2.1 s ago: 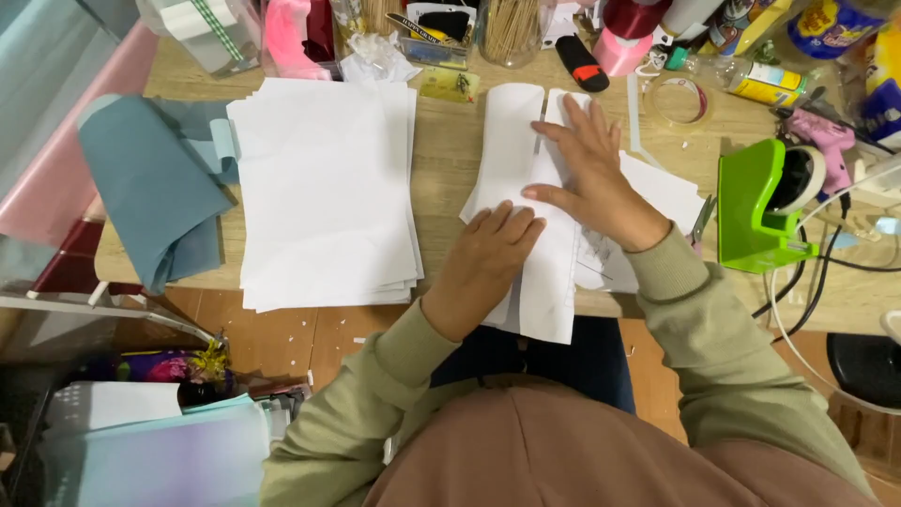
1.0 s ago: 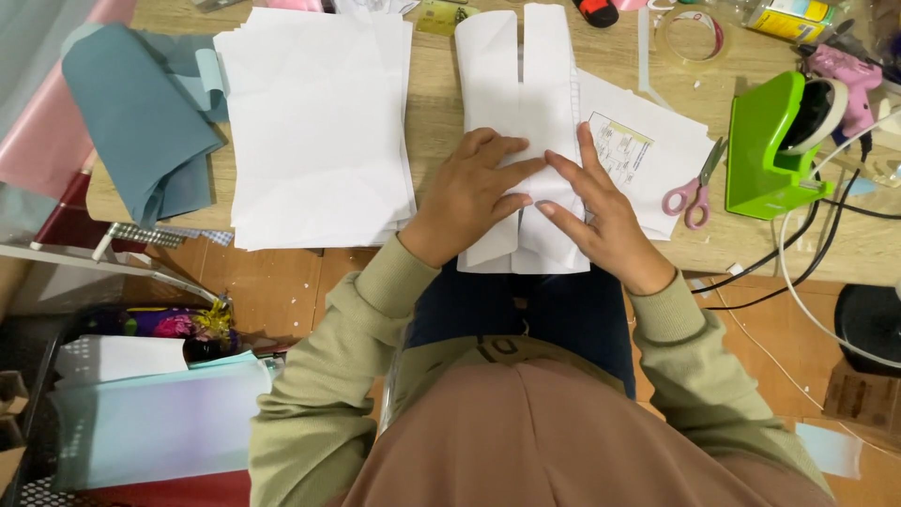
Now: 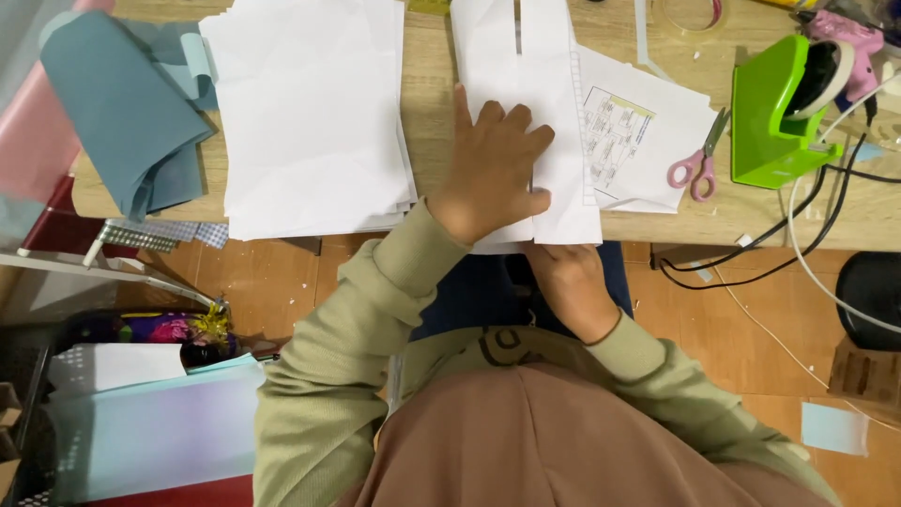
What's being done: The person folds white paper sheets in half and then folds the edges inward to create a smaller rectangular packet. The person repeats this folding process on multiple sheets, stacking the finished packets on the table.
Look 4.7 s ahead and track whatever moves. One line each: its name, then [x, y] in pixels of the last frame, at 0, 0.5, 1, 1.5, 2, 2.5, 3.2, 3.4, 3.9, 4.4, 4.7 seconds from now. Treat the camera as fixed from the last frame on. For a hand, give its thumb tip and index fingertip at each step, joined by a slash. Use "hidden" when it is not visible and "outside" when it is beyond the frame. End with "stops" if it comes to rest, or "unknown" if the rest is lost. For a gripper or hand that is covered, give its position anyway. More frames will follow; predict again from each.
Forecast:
white paper-wrapped packet: [524, 101] [520, 116] [519, 125] [525, 120] [526, 111] [526, 111] [526, 112] [531, 114] [527, 107] [519, 100] [522, 98]
left hand: [539, 192]/[529, 157] [542, 178]/[541, 151] [545, 181]/[549, 147] [578, 228]/[547, 147] [550, 271]/[556, 108] [516, 230]/[513, 157] [539, 262]/[541, 238] [544, 240]/[538, 237] [550, 230]/[538, 188] [553, 220]/[536, 177] [561, 212]/[543, 173]
right hand: [536, 238]/[522, 241] [511, 277]/[511, 235] [551, 221]/[530, 208] [544, 201]/[534, 186] [527, 182]/[531, 171] [538, 181]/[538, 169] [536, 167]/[539, 172] [541, 165]/[538, 169] [680, 172]/[669, 153] [578, 167]/[559, 137] [565, 180]/[559, 137]

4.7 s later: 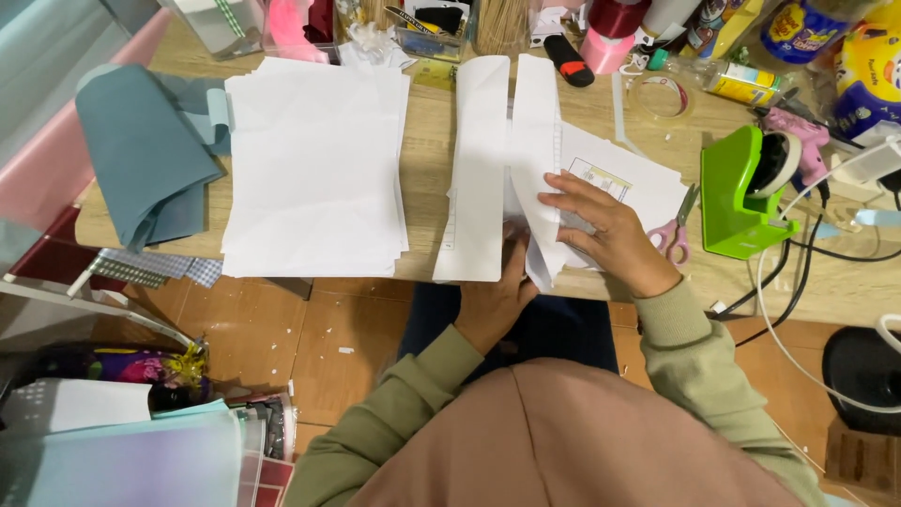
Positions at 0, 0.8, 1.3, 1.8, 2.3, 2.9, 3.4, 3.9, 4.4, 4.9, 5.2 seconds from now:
left hand: [543, 266]/[527, 229] [509, 264]/[517, 226] [511, 240]/[513, 216] [500, 250]/[509, 228] [514, 261]/[481, 224] [507, 241]/[475, 208] [503, 244]/[468, 214] [501, 257]/[501, 236] [498, 259]/[492, 242] [512, 259]/[502, 244] [466, 276]/[403, 265]
right hand: [546, 237]/[540, 197] [533, 231]/[537, 190] [527, 229]/[535, 190] [525, 230]/[537, 191] [525, 228]/[535, 191] [518, 223]/[535, 195] stops

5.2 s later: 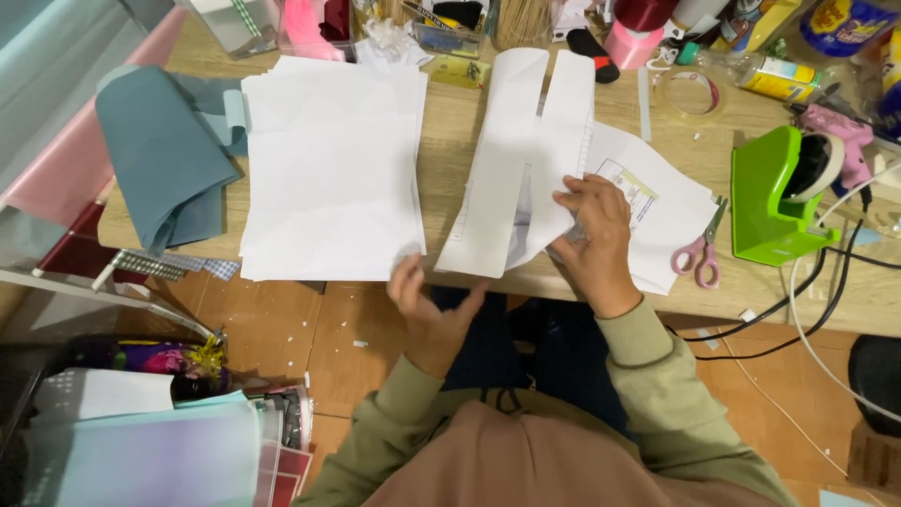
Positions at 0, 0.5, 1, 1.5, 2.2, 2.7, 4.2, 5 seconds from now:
left hand: [487, 282]/[423, 272] [480, 241]/[454, 229] [524, 293]/[504, 297] [532, 260]/[536, 235] [536, 250]/[531, 231] [536, 247]/[517, 222] [538, 243]/[528, 216] [539, 244]/[533, 215]
right hand: [538, 222]/[557, 198] [533, 219]/[558, 202] [528, 223]/[560, 207] [526, 211]/[557, 200] [531, 229]/[523, 206] [528, 230]/[519, 208] [524, 225]/[529, 224] [537, 214]/[526, 224]

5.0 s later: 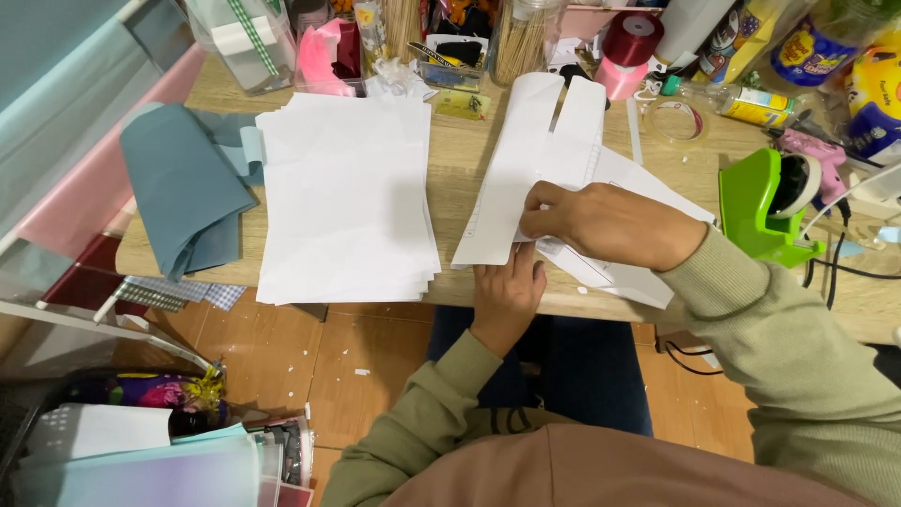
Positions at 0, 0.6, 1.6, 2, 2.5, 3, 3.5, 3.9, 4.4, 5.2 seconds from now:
white paper-wrapped packet: [543, 165] [545, 162] [564, 157] [572, 154] [573, 151] [548, 162] [541, 166] [541, 165] [545, 160] [548, 159]
left hand: [541, 263]/[534, 235] [543, 263]/[529, 239] [535, 237]/[529, 248] [552, 229]/[539, 245] [541, 224]/[541, 206] [464, 245]/[465, 218] [472, 260]/[441, 208] [482, 246]/[460, 218] [509, 248]/[501, 232] [514, 243]/[517, 234]
right hand: [540, 232]/[530, 242] [543, 233]/[550, 204] [545, 227]/[553, 212] [544, 228]/[553, 211] [545, 226]/[554, 211] [534, 224]/[550, 213] [522, 221]/[547, 211] [516, 218]/[547, 211] [511, 217]/[547, 211] [526, 242]/[542, 209]

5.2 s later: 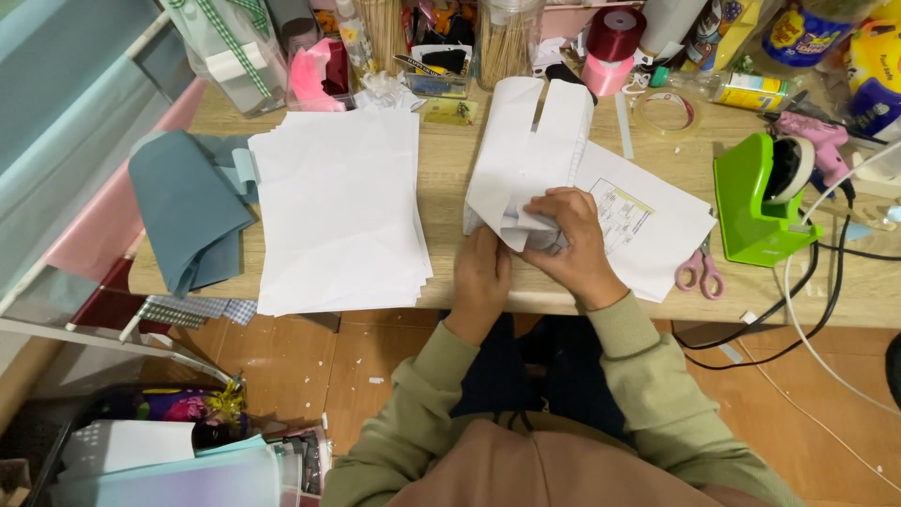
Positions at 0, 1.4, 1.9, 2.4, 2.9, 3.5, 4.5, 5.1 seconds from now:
left hand: [504, 244]/[507, 235] [498, 213]/[504, 206] [501, 216]/[508, 209] [498, 216]/[511, 211] [501, 217]/[510, 208] [510, 207]/[508, 202] [515, 185]/[507, 180] [535, 206]/[524, 193]
right hand: [516, 243]/[529, 209] [533, 222]/[530, 216] [508, 224]/[510, 198] [506, 238]/[506, 241] [520, 221]/[508, 216] [525, 211]/[535, 196] [528, 193]/[542, 148] [556, 219]/[573, 166]

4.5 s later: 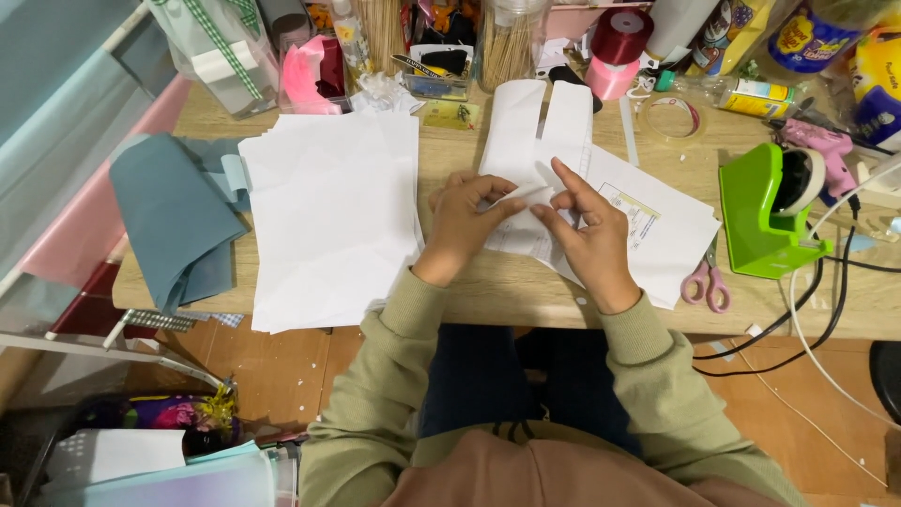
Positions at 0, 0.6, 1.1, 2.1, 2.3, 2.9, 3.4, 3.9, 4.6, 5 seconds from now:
white paper-wrapped packet: [535, 166] [528, 165] [531, 153] [539, 167] [540, 172] [548, 195] [546, 194] [540, 172] [530, 156] [536, 157]
left hand: [525, 202]/[516, 195] [547, 223]/[535, 210] [536, 202]/[516, 156] [553, 253]/[557, 232] [560, 259]/[558, 228] [536, 270]/[547, 228] [555, 258]/[541, 224] [553, 238]/[542, 224] [541, 207]/[519, 172] [544, 209]/[511, 166]
right hand: [538, 209]/[554, 163] [565, 234]/[585, 180] [558, 220]/[573, 157] [574, 216]/[582, 168] [558, 271]/[588, 184] [564, 276]/[588, 214] [571, 262]/[588, 240] [570, 243]/[586, 236] [556, 206]/[569, 213] [551, 201]/[567, 203]

